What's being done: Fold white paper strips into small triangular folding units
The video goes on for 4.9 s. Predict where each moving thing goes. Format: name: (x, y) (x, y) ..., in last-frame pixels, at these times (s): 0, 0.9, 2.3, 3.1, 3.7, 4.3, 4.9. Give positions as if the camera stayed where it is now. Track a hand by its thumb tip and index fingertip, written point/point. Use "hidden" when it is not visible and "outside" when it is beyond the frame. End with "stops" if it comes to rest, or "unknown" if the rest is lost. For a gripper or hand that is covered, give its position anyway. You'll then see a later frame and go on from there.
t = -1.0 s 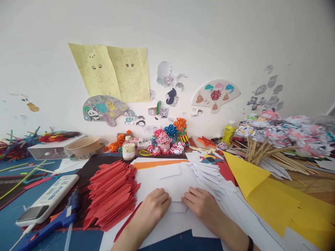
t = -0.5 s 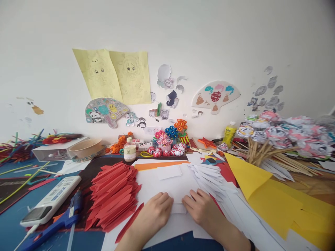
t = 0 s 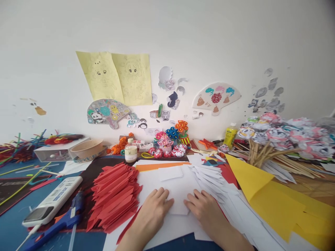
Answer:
small white folded paper strip: (178, 208) (179, 209) (174, 195) (172, 200) (169, 192) (168, 185) (172, 201)
left hand: (167, 204)/(173, 204) (164, 197)/(168, 198) (165, 188)/(166, 194) (167, 191)/(167, 198) (163, 188)/(162, 195) (166, 193)/(162, 197) (163, 201)/(163, 200)
right hand: (194, 204)/(187, 205) (191, 199)/(189, 208) (175, 190)/(175, 192) (171, 193)/(173, 195) (172, 185)/(175, 191) (171, 189)/(169, 191) (180, 199)/(180, 197)

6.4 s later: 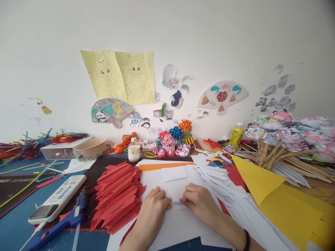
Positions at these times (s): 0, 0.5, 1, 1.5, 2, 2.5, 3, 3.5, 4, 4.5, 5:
left hand: (169, 204)/(170, 207) (170, 204)/(172, 204) (171, 205)/(172, 207) (170, 204)/(172, 204) (166, 206)/(171, 208) (164, 207)/(167, 212) (164, 206)/(167, 211) (165, 202)/(167, 204) (171, 206)/(173, 206) (177, 207)/(179, 215) (177, 211)/(181, 215)
right hand: (183, 197)/(184, 206) (181, 201)/(179, 204) (181, 200)/(183, 208) (183, 200)/(184, 208) (180, 203)/(177, 207) (184, 202)/(182, 209) (185, 203)/(175, 206) (186, 203)/(175, 207) (182, 203)/(183, 206) (182, 209)/(185, 215) (184, 210)/(188, 216)

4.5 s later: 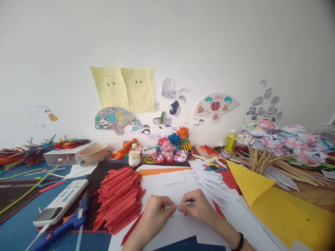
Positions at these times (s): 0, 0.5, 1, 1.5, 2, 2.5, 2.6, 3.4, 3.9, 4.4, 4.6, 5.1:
left hand: (175, 206)/(176, 213) (175, 209)/(178, 213) (174, 207)/(175, 211) (175, 206)/(176, 206) (174, 202)/(175, 205) (177, 203)/(175, 206) (177, 203)/(176, 208) (176, 203)/(176, 211) (171, 202)/(172, 207) (173, 202)/(175, 206) (172, 203)/(174, 206) (172, 201)/(170, 204)
right hand: (179, 208)/(182, 214) (181, 209)/(184, 214) (181, 208)/(184, 213) (180, 204)/(181, 209) (178, 205)/(178, 210) (178, 205)/(178, 211) (178, 205)/(178, 211) (178, 206)/(180, 211) (179, 202)/(178, 206) (181, 203)/(177, 205) (184, 202)/(179, 205) (183, 200)/(180, 207)

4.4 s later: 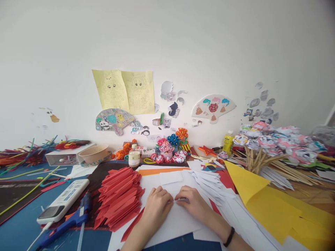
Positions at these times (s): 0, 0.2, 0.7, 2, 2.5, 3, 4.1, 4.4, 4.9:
small white folded paper strip: (175, 201) (174, 200) (173, 200) (176, 202) (179, 207) (177, 206) (174, 201) stops

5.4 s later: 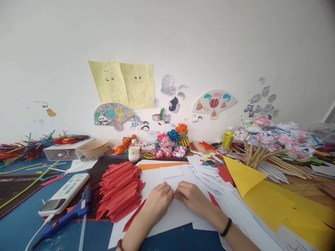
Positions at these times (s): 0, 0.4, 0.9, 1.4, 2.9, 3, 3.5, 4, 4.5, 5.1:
small white folded paper strip: (174, 195) (173, 195) (175, 195) (177, 195) (176, 187) (176, 187) (175, 187) (176, 189) (176, 191) (177, 192)
left hand: (173, 195)/(170, 200) (171, 193)/(168, 199) (170, 194)/(168, 200) (172, 196)/(170, 198) (171, 186)/(171, 193) (172, 186)/(171, 194) (171, 185)/(173, 194) (174, 188)/(174, 194) stops
right hand: (177, 194)/(179, 199) (180, 192)/(180, 199) (181, 193)/(181, 199) (184, 193)/(180, 198) (179, 187)/(178, 189) (177, 189)/(178, 192) (176, 192)/(177, 197) (176, 194)/(177, 200) stops

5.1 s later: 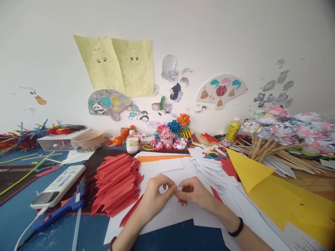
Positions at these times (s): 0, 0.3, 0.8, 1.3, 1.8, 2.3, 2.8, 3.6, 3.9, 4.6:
small white folded paper strip: (178, 189) (178, 193) (177, 193) (173, 194) (175, 194) (173, 191) (174, 192) (175, 193) (179, 195) (176, 190)
left hand: (175, 185)/(176, 191) (176, 189)/(177, 195) (176, 193)/(174, 198) (169, 191)/(170, 197) (170, 195)/(170, 194) (165, 192)/(171, 193) (165, 191)/(164, 196) (169, 191)/(167, 197) (175, 194)/(173, 200) (172, 189)/(172, 195)
right hand: (176, 195)/(176, 198) (176, 199)/(177, 204) (179, 193)/(183, 198) (178, 192)/(181, 195) (179, 189)/(181, 195) (180, 190)/(178, 193) (181, 189)/(183, 196) (182, 191)/(182, 195) (188, 190)/(184, 197) (180, 190)/(181, 193)

